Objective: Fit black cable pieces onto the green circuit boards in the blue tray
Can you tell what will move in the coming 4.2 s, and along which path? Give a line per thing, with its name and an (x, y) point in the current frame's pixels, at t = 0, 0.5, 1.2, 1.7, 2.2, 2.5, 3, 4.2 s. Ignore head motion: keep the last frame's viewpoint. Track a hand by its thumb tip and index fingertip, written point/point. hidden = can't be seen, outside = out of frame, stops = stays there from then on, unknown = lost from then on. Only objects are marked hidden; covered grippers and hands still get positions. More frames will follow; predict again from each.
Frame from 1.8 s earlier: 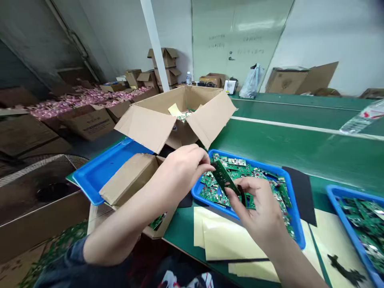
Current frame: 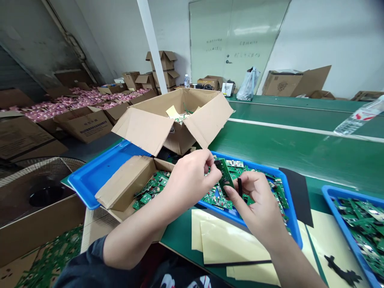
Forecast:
green circuit board: (225, 176) (230, 180) (223, 199) (191, 185) (150, 201) hidden hidden hidden
black cable strip: (240, 187) (246, 185) (237, 195) (232, 188) (261, 188) (318, 175) (321, 156) (298, 149)
left hand: (211, 168)/(211, 174) (215, 172)/(217, 170) (212, 180)/(220, 183) (182, 170)/(186, 172) (147, 189)/(150, 190) (179, 174)/(182, 174) (243, 196)/(240, 191) (269, 138)/(255, 143)
right hand: (229, 187)/(236, 184) (235, 186)/(244, 184) (228, 201)/(232, 195) (227, 191)/(230, 184) (255, 184)/(257, 180) (305, 177)/(314, 179) (321, 164)/(313, 157) (296, 147)/(325, 129)

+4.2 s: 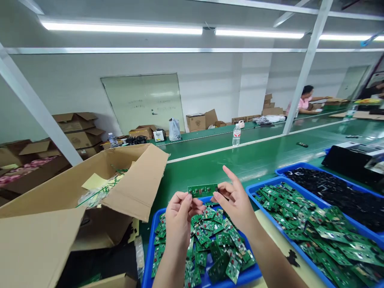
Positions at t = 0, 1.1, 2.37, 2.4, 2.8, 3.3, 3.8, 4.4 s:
black cable strip: (217, 190) (217, 189) (211, 194) (211, 195) (211, 195) (211, 194) (211, 192) (212, 196)
green circuit board: (203, 190) (203, 205) (208, 205) (208, 206) (209, 205) (209, 204) stops
left hand: (193, 194)/(188, 201) (209, 198)/(209, 202) (210, 197)/(216, 192) (210, 197)/(216, 192) (210, 197)/(218, 198) (210, 195)/(218, 199) (211, 193)/(216, 202) (213, 199)/(213, 214)
right hand: (214, 191)/(222, 168) (221, 195)/(213, 187) (218, 198)/(208, 182) (218, 199)/(207, 184) (217, 199)/(206, 187) (217, 198)/(206, 186) (219, 194)/(208, 184) (218, 191)/(210, 192)

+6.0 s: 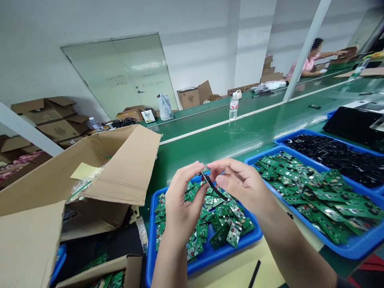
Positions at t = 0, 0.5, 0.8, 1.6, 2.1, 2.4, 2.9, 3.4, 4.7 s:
black cable strip: (215, 188) (211, 180) (210, 180) (209, 179) (210, 180) (213, 177) (214, 173) (220, 180) (219, 187)
green circuit board: (205, 178) (206, 178) (208, 181) (209, 186) (212, 189) (214, 193) (208, 202) (216, 194) (210, 183)
left hand: (204, 184)/(204, 168) (204, 181)/(206, 170) (213, 192)/(212, 170) (214, 191)/(208, 168) (213, 196)/(213, 172) (217, 197)/(221, 180) (206, 204)/(218, 195) (217, 204)/(219, 183) (205, 186)/(208, 175)
right hand: (214, 179)/(208, 171) (215, 182)/(210, 171) (217, 182)/(209, 170) (214, 182)/(210, 185) (217, 178)/(212, 183) (218, 174)/(211, 179) (223, 174)/(231, 143) (221, 182)/(223, 187) (218, 186)/(217, 190)

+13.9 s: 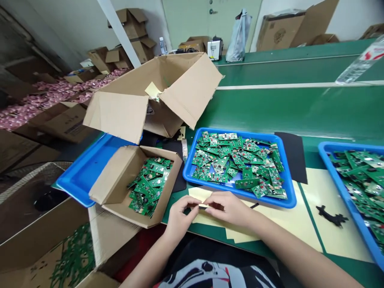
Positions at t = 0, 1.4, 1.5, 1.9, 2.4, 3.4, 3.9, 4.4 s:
black cable strip: (207, 206) (206, 209) (206, 209) (208, 207) (214, 207) (234, 201) (328, 147) (323, 127)
left hand: (198, 206)/(201, 205) (205, 209)/(204, 209) (205, 209)/(203, 209) (203, 208)/(204, 209) (201, 208)/(202, 210) (231, 256)/(227, 211) (223, 239)/(232, 210) (235, 205)/(240, 195)
right hand: (206, 210)/(203, 209) (206, 211)/(210, 215) (207, 211)/(210, 214) (208, 207)/(208, 212) (210, 207)/(210, 212) (239, 171)/(240, 174) (373, 118)/(361, 130) (345, 103)/(353, 99)

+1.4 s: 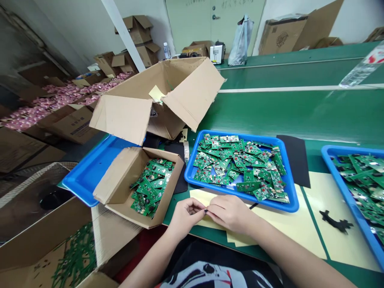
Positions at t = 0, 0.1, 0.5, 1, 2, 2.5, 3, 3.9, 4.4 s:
black cable strip: (207, 210) (207, 210) (209, 209) (215, 208) (235, 204) (330, 150) (324, 131) outside (332, 111)
left hand: (206, 210)/(205, 211) (206, 211)/(205, 211) (205, 210)/(205, 210) (202, 209)/(203, 211) (232, 259)/(228, 213) (224, 242)/(233, 212) (236, 207)/(242, 197) (300, 140)/(274, 129) (296, 146)/(289, 133)
right hand: (207, 213)/(211, 216) (208, 212)/(211, 216) (209, 209)/(209, 213) (211, 208)/(211, 214) (240, 173)/(241, 177) (375, 122)/(364, 134) (345, 107)/(354, 104) outside (320, 119)/(322, 107)

